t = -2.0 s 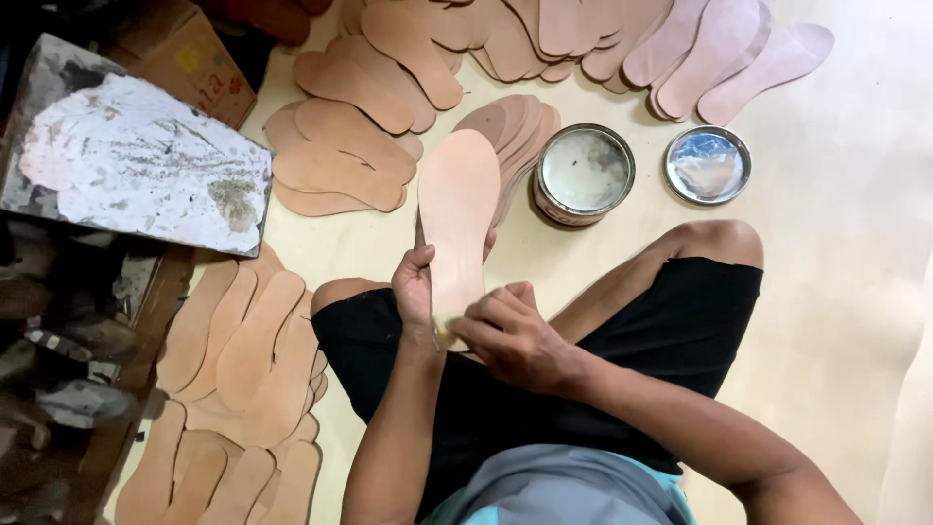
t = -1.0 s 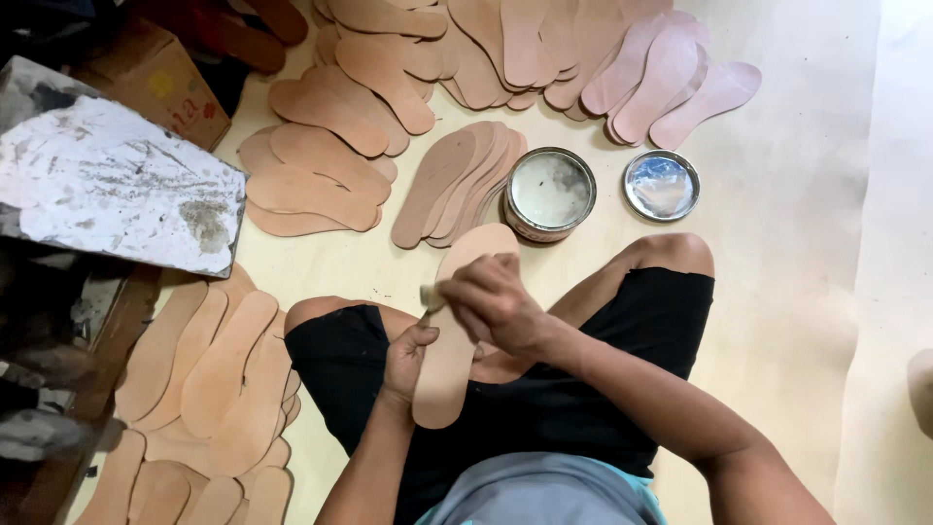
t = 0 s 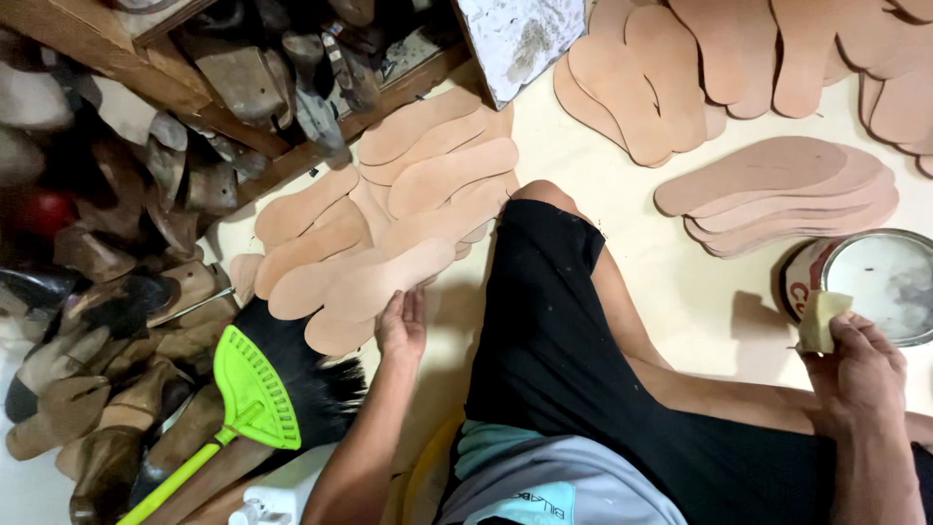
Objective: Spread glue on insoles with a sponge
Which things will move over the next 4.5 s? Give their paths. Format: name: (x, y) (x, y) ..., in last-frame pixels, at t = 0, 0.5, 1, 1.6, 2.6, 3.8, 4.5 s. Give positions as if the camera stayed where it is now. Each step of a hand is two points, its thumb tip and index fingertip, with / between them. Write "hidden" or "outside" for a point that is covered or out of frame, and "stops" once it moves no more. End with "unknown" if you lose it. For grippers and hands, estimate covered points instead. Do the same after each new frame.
small yellowish sponge: (822, 321) (859, 342) (901, 409) (828, 282) (862, 258) (926, 259) (686, 322)
tan leather insole: (388, 279) (467, 249) (475, 260) stops
tan leather insole: (751, 172) (751, 172) (751, 172) (766, 171) (701, 239) (675, 307) (731, 245)
left hand: (401, 293)/(396, 294) (488, 268)/(487, 266) (512, 287)/(516, 288) (730, 190)/(740, 158) (700, 234)/(733, 227) (655, 312)/(711, 286) (717, 218)/(754, 207)
right hand: (831, 319)/(838, 322) (864, 343)/(874, 343) (888, 403)/(899, 414) (814, 281)/(813, 277) (885, 264)/(906, 247) (923, 273)/(921, 265) (696, 328)/(693, 326)

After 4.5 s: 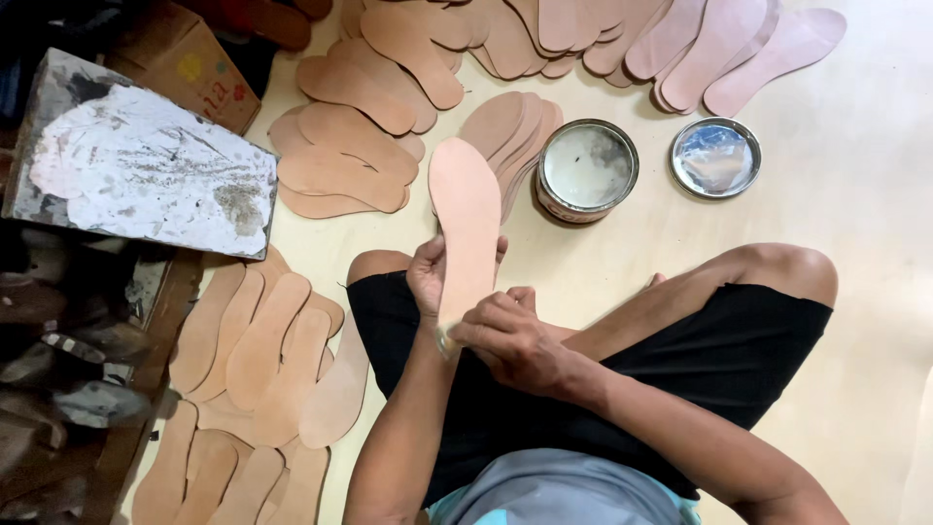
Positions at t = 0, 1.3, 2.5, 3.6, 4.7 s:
small yellowish sponge: (448, 337) (593, 207) (623, 221) (612, 177) (468, 301)
tan leather insole: (466, 236) (350, 317) (261, 318) stops
tan leather insole: (491, 122) (491, 122) (491, 122) (461, 169) (485, 289)
left hand: (430, 235)/(449, 205) (336, 326)/(331, 295) (247, 318)/(208, 323) (468, 182)/(477, 162) (416, 264)/(483, 241)
right hand: (457, 335)/(454, 336) (594, 200)/(589, 187) (628, 209)/(628, 204) (614, 168)/(613, 164) (479, 300)/(472, 297)

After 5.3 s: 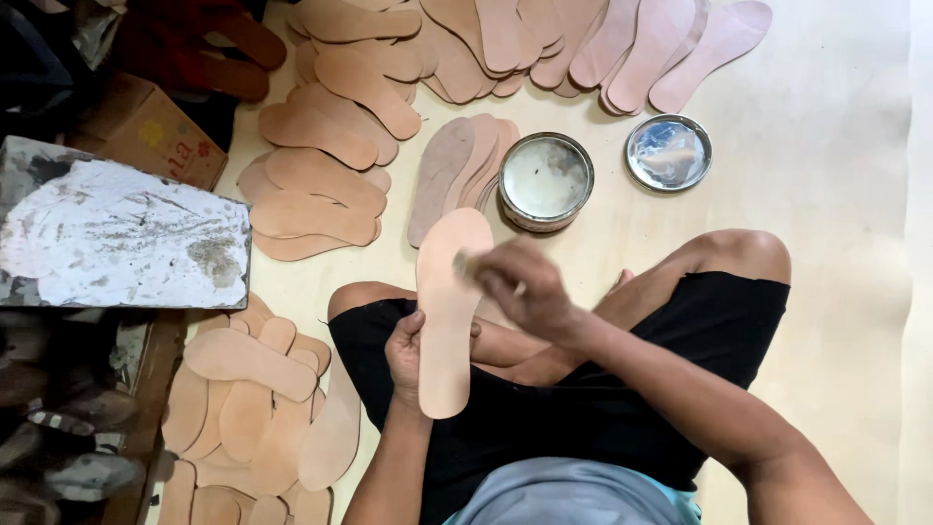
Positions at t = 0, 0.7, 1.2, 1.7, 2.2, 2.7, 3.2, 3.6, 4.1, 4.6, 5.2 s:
small yellowish sponge: (466, 265) (460, 253) (441, 361) (451, 375) (484, 247) (483, 269) (536, 204) (484, 235) (587, 220) (586, 212) (538, 205)
tan leather insole: (449, 311) (462, 306) (458, 273) (445, 257) (457, 280) (466, 310) (473, 315) (479, 322) (273, 388) (233, 411) (233, 411)
left hand: (420, 312)/(451, 296) (441, 310)/(464, 282) (422, 262)/(444, 234) (426, 264)/(429, 226) (437, 296)/(437, 242) (438, 329)/(465, 274) (475, 348)/(475, 268) (473, 340)/(480, 266) (271, 421)/(255, 381) (241, 421)/(199, 428) (457, 206)/(433, 184)
right hand: (493, 253)/(486, 247) (471, 253)/(464, 252) (450, 355)/(447, 356) (463, 368)/(456, 372) (496, 247)/(493, 241) (504, 257)/(499, 249) (543, 201)/(538, 191) (500, 247)/(497, 241) (589, 211)/(592, 211) (593, 201)/(596, 204) (538, 205)/(534, 203)

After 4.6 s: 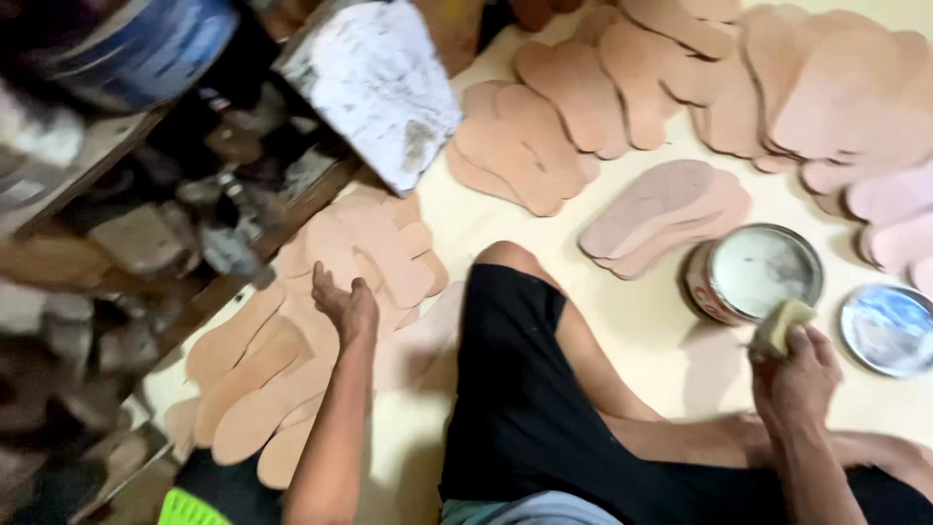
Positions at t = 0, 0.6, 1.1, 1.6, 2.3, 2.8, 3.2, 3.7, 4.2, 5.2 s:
small yellowish sponge: (781, 330) (718, 287) (780, 275) (714, 242) (728, 246) (731, 272) (654, 299) (592, 380) (614, 370) (651, 302)
tan leather insole: (646, 206) (660, 202) (634, 215) (624, 292) (625, 331) (639, 348) (636, 318) (639, 288) (634, 277) (599, 367)
left hand: (353, 286)/(318, 268) (643, 236)/(632, 202) (619, 218)/(626, 201) (597, 283)/(630, 264) (576, 345)/(633, 292) (588, 343)/(636, 315) (609, 295)/(645, 283) (621, 272)/(642, 251) (609, 287)/(614, 230) (580, 364)/(615, 315)
right hand: (797, 325)/(801, 331) (720, 287)/(713, 281) (786, 281)/(784, 267) (716, 265)/(732, 242) (726, 258)/(726, 240) (731, 285)/(736, 272) (668, 310)/(666, 299) (616, 386)/(601, 382) (632, 378)/(618, 373) (672, 323)/(658, 319)

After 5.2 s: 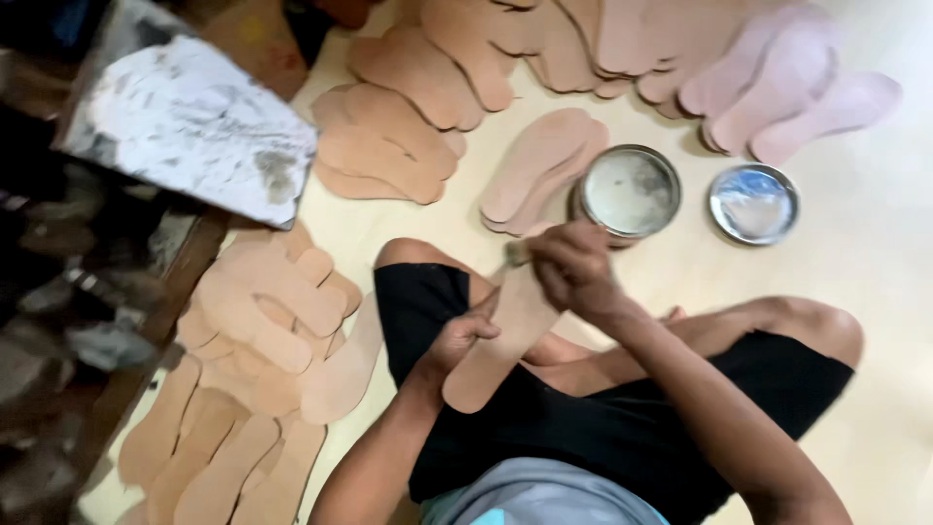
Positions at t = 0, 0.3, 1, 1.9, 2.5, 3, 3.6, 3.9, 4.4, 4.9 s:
small yellowish sponge: (518, 252) (612, 229) (640, 246) (603, 212) (675, 180) (530, 181) (514, 204) (572, 192) (567, 215) (511, 256)
tan leather insole: (506, 327) (405, 300) (254, 407) (240, 379) stops
tan leather insole: (535, 160) (535, 160) (535, 160) (542, 156) (488, 196) (487, 260) (485, 299) (474, 287) (476, 301) (505, 288)
left hand: (490, 330)/(512, 273) (390, 314)/(401, 270) (254, 421)/(240, 406) (535, 195)/(520, 166) (509, 209)/(492, 178) (463, 252)/(498, 245) (470, 295)/(498, 263) (446, 307)/(475, 255) (447, 307)/(485, 258) (471, 261)/(516, 256)
right hand: (541, 265)/(528, 266) (621, 233)/(616, 225) (646, 242)/(649, 234) (608, 218)/(607, 216) (665, 182)/(673, 171) (549, 193)/(549, 176) (527, 208)/(522, 202) (577, 201)/(574, 191) (579, 216)/(573, 202) (525, 258)/(516, 256)

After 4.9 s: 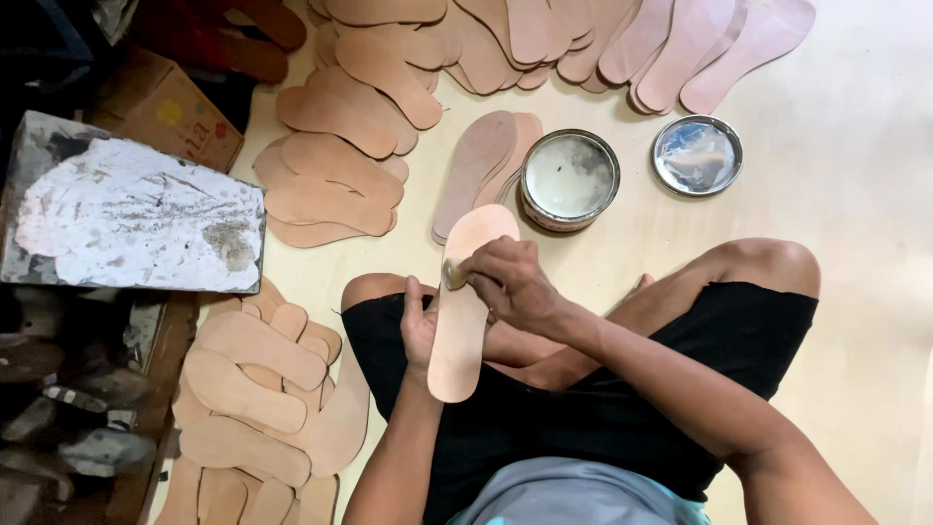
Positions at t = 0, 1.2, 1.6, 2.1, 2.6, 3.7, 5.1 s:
small yellowish sponge: (453, 274) (446, 334) (475, 324) (507, 226) (501, 221) (616, 209) (550, 183)
tan leather insole: (466, 302) (456, 258) (440, 247) (466, 284) (464, 333) (201, 516) (204, 486)
tan leather insole: (474, 165) (474, 165) (474, 165) (474, 165) (474, 165) (474, 165) (427, 270)
left hand: (423, 285)/(463, 270) (406, 246)/(443, 214) (427, 259)/(421, 212) (447, 295)/(443, 240) (444, 334)/(453, 282) (207, 518)/outside (401, 266)/(419, 230)
right hand: (467, 272)/(458, 272) (459, 323)/(455, 329) (496, 308)/(487, 312) (522, 227)/(515, 222) (518, 229)/(513, 223) (613, 208)/(619, 202) (557, 176)/(552, 166)

